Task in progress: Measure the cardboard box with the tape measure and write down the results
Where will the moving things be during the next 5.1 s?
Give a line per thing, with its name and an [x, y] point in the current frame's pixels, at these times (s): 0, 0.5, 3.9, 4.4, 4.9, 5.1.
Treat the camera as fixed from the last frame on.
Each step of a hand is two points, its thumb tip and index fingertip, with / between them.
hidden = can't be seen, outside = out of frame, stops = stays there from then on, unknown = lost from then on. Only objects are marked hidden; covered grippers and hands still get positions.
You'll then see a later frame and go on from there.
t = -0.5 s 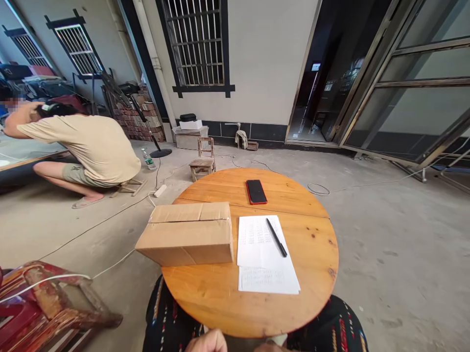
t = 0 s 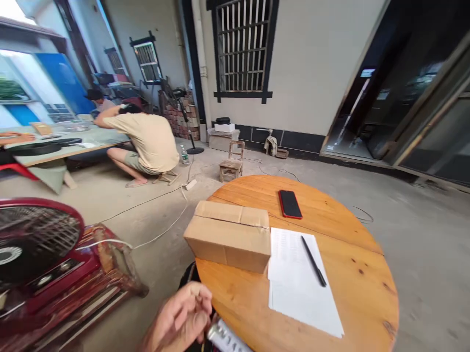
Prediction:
brown cardboard box: [230, 236] [236, 235] [235, 237] [237, 227] [234, 221] [234, 221]
yellow tape measure: [234, 344] [310, 244] hidden [266, 328] [286, 335] [258, 257]
left hand: [197, 295]/[200, 293] [198, 230]/[188, 216] [210, 253]/[206, 233] [213, 242]/[207, 222] [197, 244]/[197, 236] [217, 238]/[216, 231]

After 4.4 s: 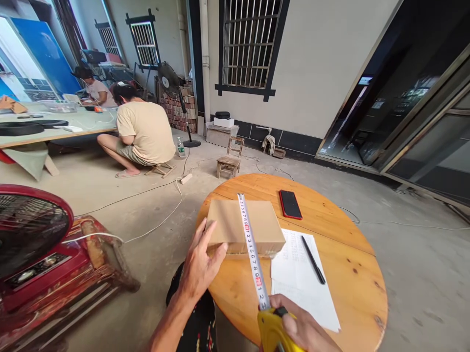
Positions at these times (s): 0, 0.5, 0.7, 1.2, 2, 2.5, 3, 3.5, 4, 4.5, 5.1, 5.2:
brown cardboard box: [245, 228] [234, 212] stops
yellow tape measure: [278, 332] [296, 338] [267, 259] [234, 216] [231, 202] stops
black pen: [313, 259] [313, 259] [313, 259] [331, 268] [353, 278] [359, 300] [318, 281] [308, 280] [307, 281] [306, 280] [310, 281] [311, 281]
left hand: [221, 243]/[215, 222] [208, 245]/[205, 236] [229, 240]/[226, 232] [228, 243]/[222, 225] [287, 300]/[294, 289] [294, 316]/[305, 305] [281, 290]/[290, 281] [281, 286]/[288, 284] [281, 285]/[288, 284] stops
right hand: [281, 320]/[263, 324] [288, 349]/[276, 280] [265, 283]/[259, 241] [246, 220]/[243, 205] [366, 278]/[347, 267] [346, 286]/[341, 288] [295, 261]/[291, 267] [286, 262]/[283, 269] stops

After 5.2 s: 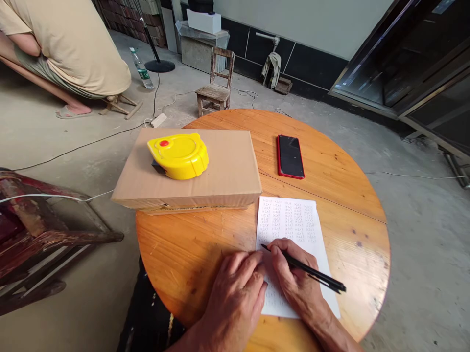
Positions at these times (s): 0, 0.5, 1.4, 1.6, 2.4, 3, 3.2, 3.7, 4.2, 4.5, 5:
black pen: [304, 268] [301, 267] [307, 268] [306, 267] [302, 266] [304, 266] [308, 266] [305, 267] [308, 265] [314, 266] [308, 264]
right hand: [274, 247]/[268, 255] [272, 247]/[267, 256] [276, 247]/[271, 258] [277, 246]/[272, 256] [274, 245]/[269, 254] [275, 247]/[271, 256] [278, 245]/[273, 255] stops

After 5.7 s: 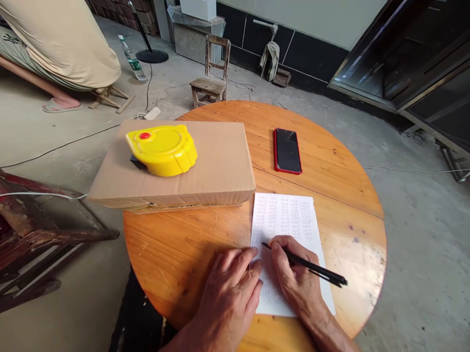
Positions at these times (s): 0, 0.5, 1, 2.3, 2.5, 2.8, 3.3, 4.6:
black pen: [305, 264] [315, 261] [342, 294] [310, 290] [308, 295] [309, 295] [310, 251] [307, 227]
left hand: [255, 274]/[265, 263] [253, 275]/[264, 265] [253, 278]/[265, 271] [282, 340]/[285, 309] [280, 336]/[285, 309] [272, 328]/[288, 307] [273, 306]/[287, 289] [275, 296]/[288, 278]
right hand: [274, 243]/[269, 252] [284, 238]/[280, 235] [323, 265]/[311, 246] [307, 279]/[289, 259] [304, 281]/[286, 259] [301, 280]/[285, 262] [303, 241]/[290, 226] [335, 257]/[312, 237]

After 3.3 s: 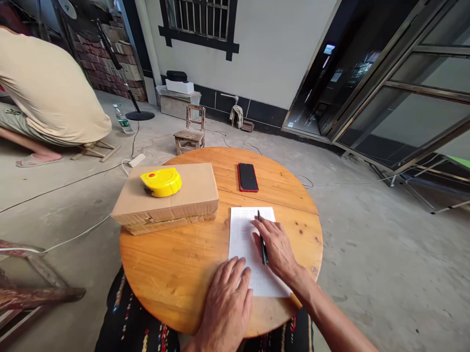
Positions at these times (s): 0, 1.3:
black pen: [262, 238] [263, 225]
right hand: [259, 233]/[251, 225] [282, 241]/[267, 231]

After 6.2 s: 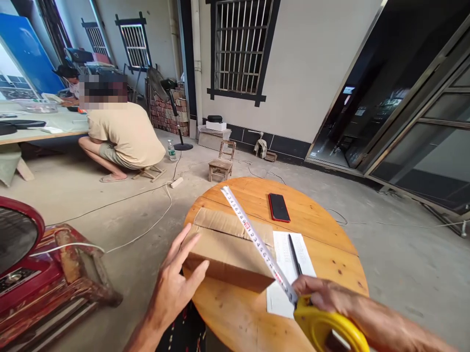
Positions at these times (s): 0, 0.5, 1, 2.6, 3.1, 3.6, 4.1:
brown cardboard box: [231, 248] [231, 235] [231, 235] [227, 243] [230, 234] stops
yellow tape measure: [329, 328] [315, 330] [303, 332] hidden hidden [281, 330] [225, 227]
left hand: [203, 259]/[201, 236] [206, 251]/[207, 238] [205, 251]/[203, 234] [196, 259]/[193, 240] [199, 244]/[192, 227] [195, 253]/[194, 245] [205, 253]/[203, 233]

